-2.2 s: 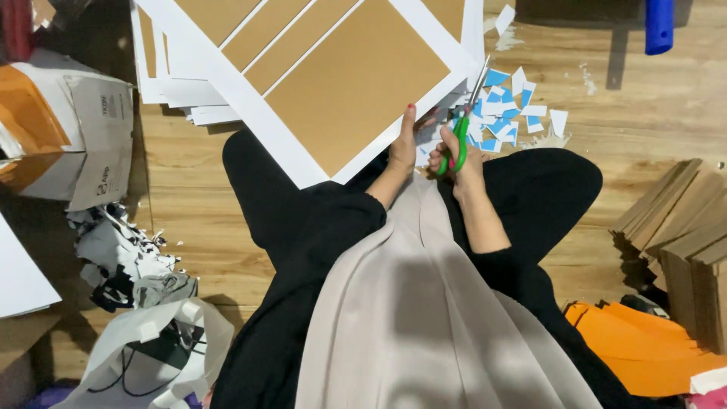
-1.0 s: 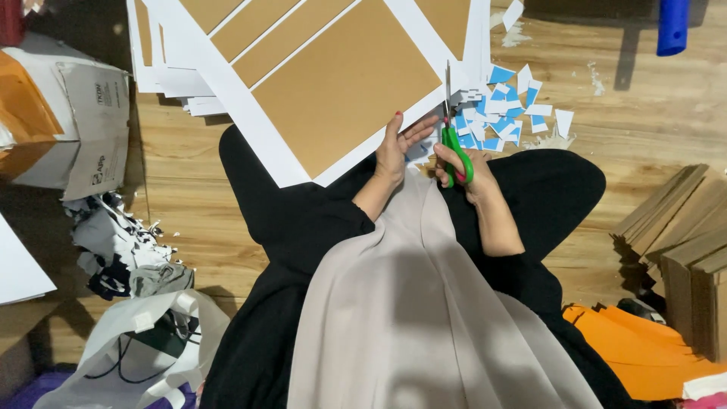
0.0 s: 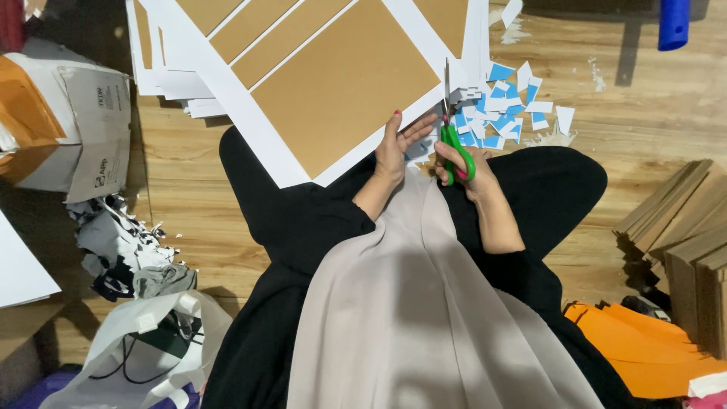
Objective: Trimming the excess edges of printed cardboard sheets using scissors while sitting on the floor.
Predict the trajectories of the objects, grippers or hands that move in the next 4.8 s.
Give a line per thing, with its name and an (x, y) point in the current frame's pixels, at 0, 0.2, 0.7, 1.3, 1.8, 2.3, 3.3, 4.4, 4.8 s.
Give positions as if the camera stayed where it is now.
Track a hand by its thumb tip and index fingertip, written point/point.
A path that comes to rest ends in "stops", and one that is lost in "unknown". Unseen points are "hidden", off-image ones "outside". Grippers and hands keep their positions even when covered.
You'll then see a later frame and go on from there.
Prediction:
green-handled scissors: (448, 122) (447, 122) (446, 121) (446, 116) (444, 114) (451, 111) (458, 111) (443, 96) (502, 102)
white cardboard sheet with brown printed panels: (269, 31) (269, 31) (268, 30) (267, 30) (269, 30) (294, 19) (317, 19) (308, 47) (297, 55)
left hand: (392, 110)/(424, 110) (392, 111)/(425, 111) (393, 111)/(427, 110) (392, 109)/(427, 109) (392, 108)/(429, 106) (369, 133)/(386, 131) (380, 158)/(418, 165) (152, 79)/(95, 59) (395, 117)/(404, 122)
right hand: (436, 142)/(441, 161) (436, 141)/(441, 162) (435, 139)/(442, 163) (435, 133)/(440, 156) (432, 128)/(437, 153) (427, 126)/(430, 145) (439, 123)/(438, 139) (414, 111)/(417, 116) (476, 106)/(468, 117)

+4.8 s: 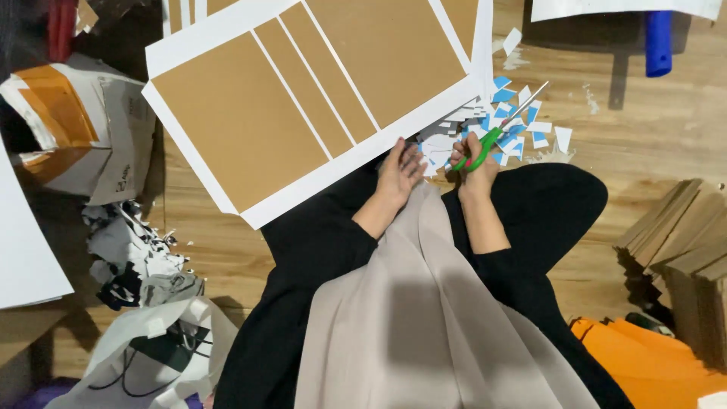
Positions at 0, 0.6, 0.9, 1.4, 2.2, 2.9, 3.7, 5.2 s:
green-handled scissors: (498, 131) (483, 115) (449, 159) (447, 158) (446, 152) (445, 150) (444, 142) (443, 136)
white cardboard sheet with brown printed panels: (312, 82) (291, 89) (291, 84) (289, 85) (289, 92) (287, 91) (286, 91) (285, 85)
left hand: (399, 140)/(407, 146) (420, 133)/(426, 139) (430, 97)/(431, 110) (425, 103)/(423, 111) (425, 111)/(425, 122) (424, 112)/(424, 121) (425, 116)/(431, 131) (406, 117)/(412, 128)
right hand: (474, 133)/(466, 143) (455, 129)/(458, 140) (435, 169)/(431, 188) (431, 172)/(432, 193) (432, 165)/(436, 186) (431, 167)/(438, 187) (432, 157)/(436, 179) (429, 149)/(433, 172)

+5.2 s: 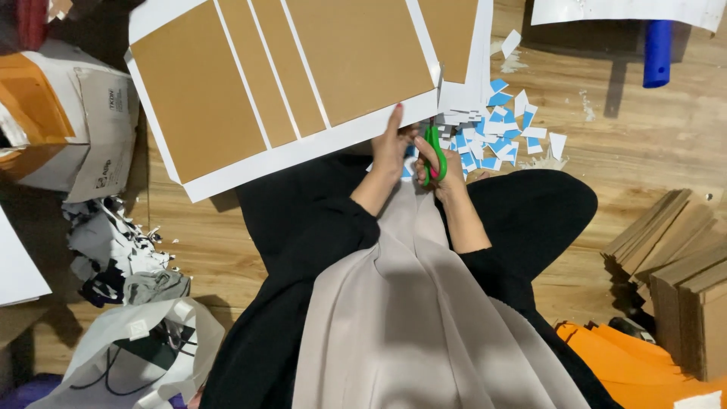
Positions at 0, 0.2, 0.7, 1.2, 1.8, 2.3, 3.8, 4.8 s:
green-handled scissors: (433, 125) (436, 125) (438, 121) (451, 122) (458, 124) (483, 105) (452, 137) (449, 135)
white cardboard sheet with brown printed panels: (268, 68) (270, 64) (272, 66) (290, 69) (300, 87) (295, 66) (286, 73) (284, 72)
left hand: (395, 104)/(401, 116) (371, 113)/(361, 117) (373, 114)/(370, 120) (390, 114)/(389, 124) (404, 123)/(409, 134) (427, 112)/(425, 126) (419, 102)/(426, 111) (419, 104)/(429, 116)
right hand: (418, 139)/(422, 162) (419, 137)/(423, 159) (421, 133)/(422, 155) (429, 131)/(429, 150) (438, 132)/(434, 146) (453, 122)/(453, 134) (438, 154)/(442, 177) (435, 151)/(439, 174)

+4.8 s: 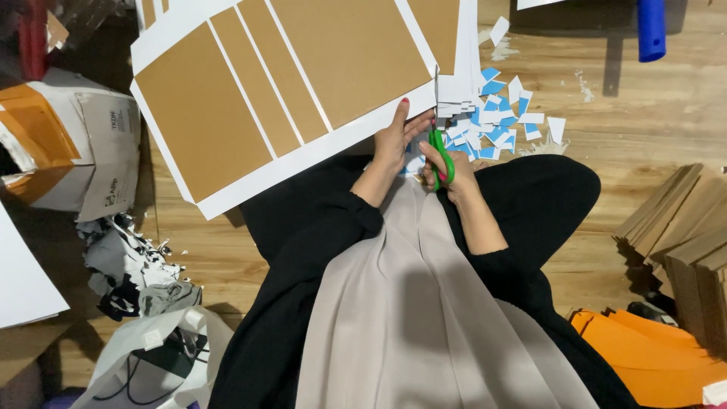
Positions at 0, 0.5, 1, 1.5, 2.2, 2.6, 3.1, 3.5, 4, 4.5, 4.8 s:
green-handled scissors: (435, 126) (434, 123) (434, 120) (433, 118) (437, 112) (442, 111) (447, 112) (488, 105) (474, 99) (462, 101) (443, 140)
white cardboard sheet with brown printed panels: (265, 77) (265, 77) (265, 77) (266, 78) (272, 74) (284, 79) (296, 86) (304, 95) (274, 51) (283, 29) (271, 46)
left hand: (403, 97)/(415, 108) (403, 99)/(416, 109) (404, 98)/(418, 112) (406, 98)/(421, 115) (373, 113)/(378, 123) (391, 112)/(394, 125) (408, 114)/(413, 127) (412, 132)/(415, 142) (270, 161)/(263, 155) (415, 141)/(415, 143) (400, 106)/(401, 112)
right hand: (422, 144)/(429, 167) (421, 139)/(427, 161) (418, 134)/(426, 157) (417, 132)/(422, 156) (417, 122)/(417, 145) (423, 117)/(421, 138) (428, 119)/(425, 136) (467, 111)/(461, 126) (447, 109)/(448, 117) (430, 119)/(432, 124) (430, 150)/(423, 171)

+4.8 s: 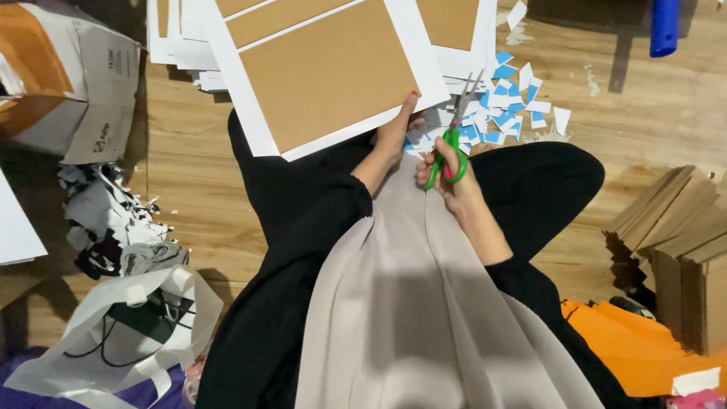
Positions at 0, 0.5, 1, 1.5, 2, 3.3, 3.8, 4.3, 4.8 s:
green-handled scissors: (454, 128) (427, 136) (433, 124) (433, 124) (432, 123) (433, 120) (432, 121) (440, 115) (446, 110)
white cardboard sheet with brown printed panels: (293, 5) (299, 11) (295, 14) (296, 12) (295, 15) (292, 11) (294, 8) outside outside
left hand: (416, 88)/(414, 98) (415, 90)/(410, 100) (415, 83)/(411, 90) (415, 86)/(409, 90) (415, 84)/(412, 91) (413, 84)/(417, 94) (416, 87)/(417, 94) (243, 128)/(275, 114) (288, 97)/(279, 96)
right hand: (441, 136)/(430, 158) (412, 150)/(411, 172) (418, 139)/(423, 162) (417, 139)/(424, 163) (416, 138)/(423, 162) (418, 136)/(426, 160) (416, 136)/(425, 160) (425, 132)/(429, 155) (430, 128)/(433, 149)

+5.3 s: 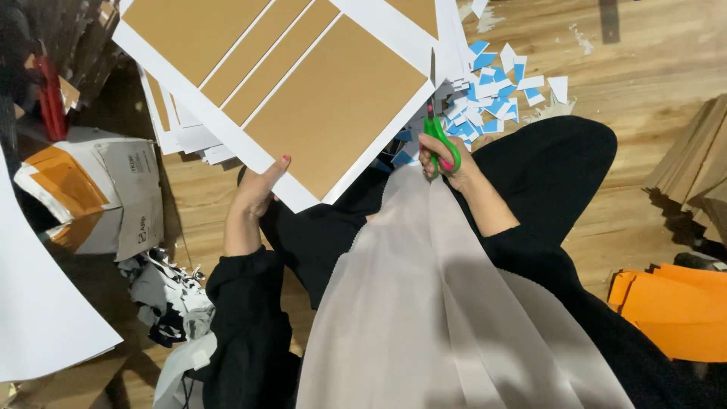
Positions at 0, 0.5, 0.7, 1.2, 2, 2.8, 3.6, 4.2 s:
green-handled scissors: (432, 115) (439, 117) (443, 115) (444, 120) (444, 123) (505, 54) (498, 81) (498, 81)
white cardboard sheet with brown printed panels: (264, 52) (273, 87) (279, 105) (284, 116) (284, 120) (298, 129) (306, 105) hidden
left hand: (287, 158)/(279, 158) (321, 184)/(314, 190) (338, 198)/(334, 203) (350, 203)/(347, 205) (351, 206)/(347, 209) (377, 190)/(376, 192) (208, 167)/(207, 166) outside
right hand: (421, 133)/(429, 154) (424, 133)/(430, 149) (426, 132)/(433, 149) (426, 129)/(436, 146) (424, 131)/(433, 142) (512, 78)/(522, 69) (449, 142)/(461, 120) unknown

